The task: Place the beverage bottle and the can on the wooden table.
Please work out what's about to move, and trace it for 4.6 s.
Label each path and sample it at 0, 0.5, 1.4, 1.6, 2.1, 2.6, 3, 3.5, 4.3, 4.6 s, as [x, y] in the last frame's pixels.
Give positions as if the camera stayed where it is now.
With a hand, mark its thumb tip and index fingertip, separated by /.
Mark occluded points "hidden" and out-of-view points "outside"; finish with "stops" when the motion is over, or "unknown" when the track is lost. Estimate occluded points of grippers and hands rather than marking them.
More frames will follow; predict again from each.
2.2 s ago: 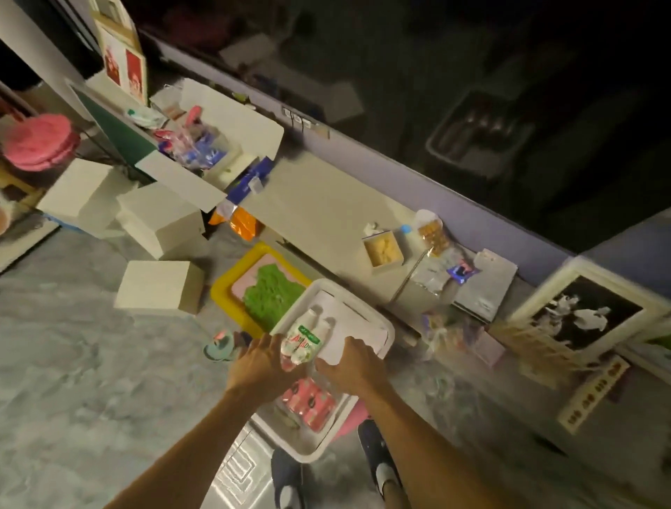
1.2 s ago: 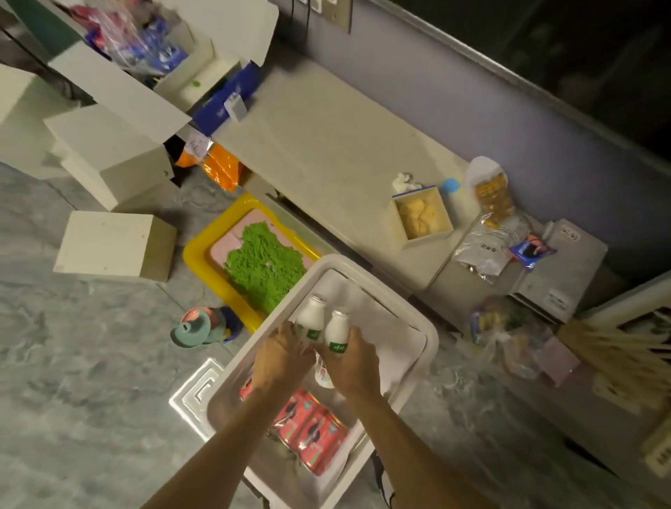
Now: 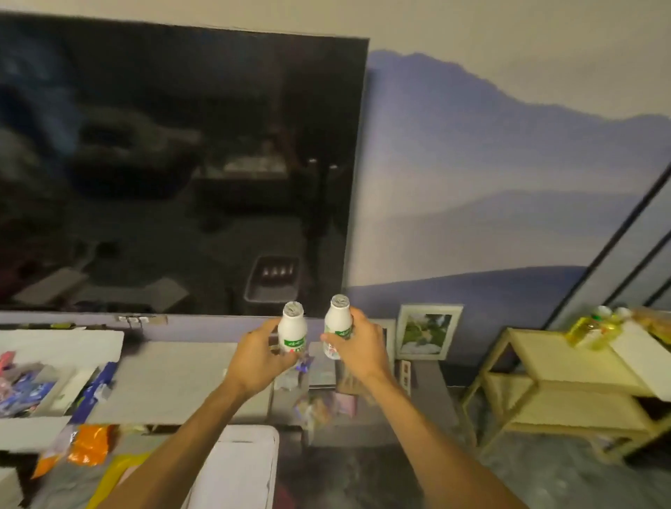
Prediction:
white drink bottle with green label: [292, 331] [519, 334] [619, 295] [612, 295] [572, 311] [547, 336] [543, 334] [563, 328] [563, 328] hidden
white drink bottle with green label: [338, 326] [586, 349] [667, 316] [655, 304] [597, 316] [566, 335] [562, 333] [570, 329] [570, 329] hidden
left hand: [301, 356]/[291, 321] [527, 359]/[514, 322] [627, 312]/[615, 291] [618, 311]/[607, 290] [583, 322]/[567, 308] [557, 346]/[542, 332] [552, 343]/[538, 330] [584, 303]/[550, 293] [580, 240]/[535, 226] [588, 280]/[531, 270]
right hand: [321, 336]/[339, 310] [558, 352]/[580, 332] [648, 318]/[665, 312] [641, 309]/[654, 302] [589, 322]/[591, 314] [561, 341]/[563, 330] [557, 340]/[563, 330] [579, 304]/[589, 296] [615, 238]/[613, 218] [603, 264]/[580, 236]

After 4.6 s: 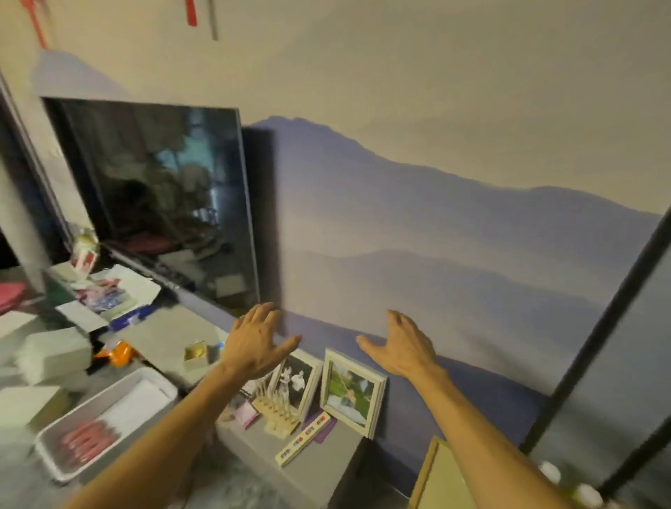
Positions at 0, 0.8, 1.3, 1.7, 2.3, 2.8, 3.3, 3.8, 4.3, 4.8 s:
four-pack of red cans: [88, 440] [88, 440] [88, 440] [88, 440] [88, 440] [84, 455] [73, 452] [81, 370] [70, 298] [100, 325]
left hand: [303, 332]/[283, 309] outside [16, 392]/[7, 375] [54, 379]/[53, 372] [64, 441]/[86, 419] [67, 453]/[96, 435] [69, 442]/[83, 434] [64, 371]/[78, 360] [55, 297]/[75, 281] [89, 315]/[106, 301]
right hand: [358, 333]/[392, 307] [46, 374]/[92, 347] [38, 380]/[82, 370] [58, 381]/[96, 382] [49, 429]/[85, 430] [73, 470]/[114, 450] [77, 465]/[98, 452] [86, 384]/[109, 369] [71, 312]/[100, 290] [84, 352]/[125, 327]

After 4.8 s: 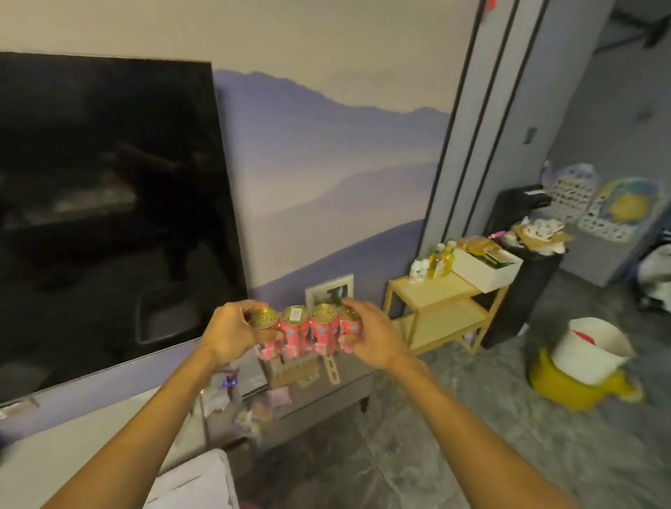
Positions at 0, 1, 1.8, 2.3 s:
four-pack of red cans: [309, 329] [520, 270] [482, 241] [454, 262]
left hand: [280, 338]/[273, 320] [507, 263]/[493, 257] [475, 241]/[460, 240] [453, 265]/[439, 261]
right hand: [343, 340]/[344, 300] [539, 287]/[545, 268] [490, 240]/[492, 236] [469, 268]/[462, 259]

